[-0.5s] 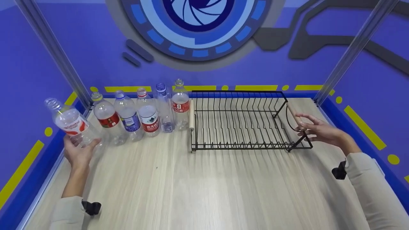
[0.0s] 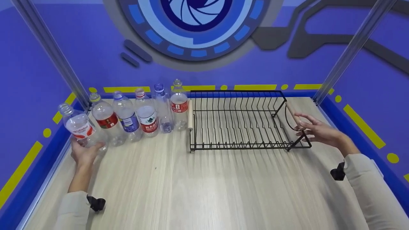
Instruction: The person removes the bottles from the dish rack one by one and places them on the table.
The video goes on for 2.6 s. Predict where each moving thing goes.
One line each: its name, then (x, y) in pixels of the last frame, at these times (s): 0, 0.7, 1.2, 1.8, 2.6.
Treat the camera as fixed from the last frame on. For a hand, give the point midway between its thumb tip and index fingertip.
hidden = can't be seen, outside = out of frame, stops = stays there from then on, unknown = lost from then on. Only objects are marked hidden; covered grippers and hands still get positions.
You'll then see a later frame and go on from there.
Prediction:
left hand: (94, 140) (97, 139) (92, 143) (87, 149) (127, 147)

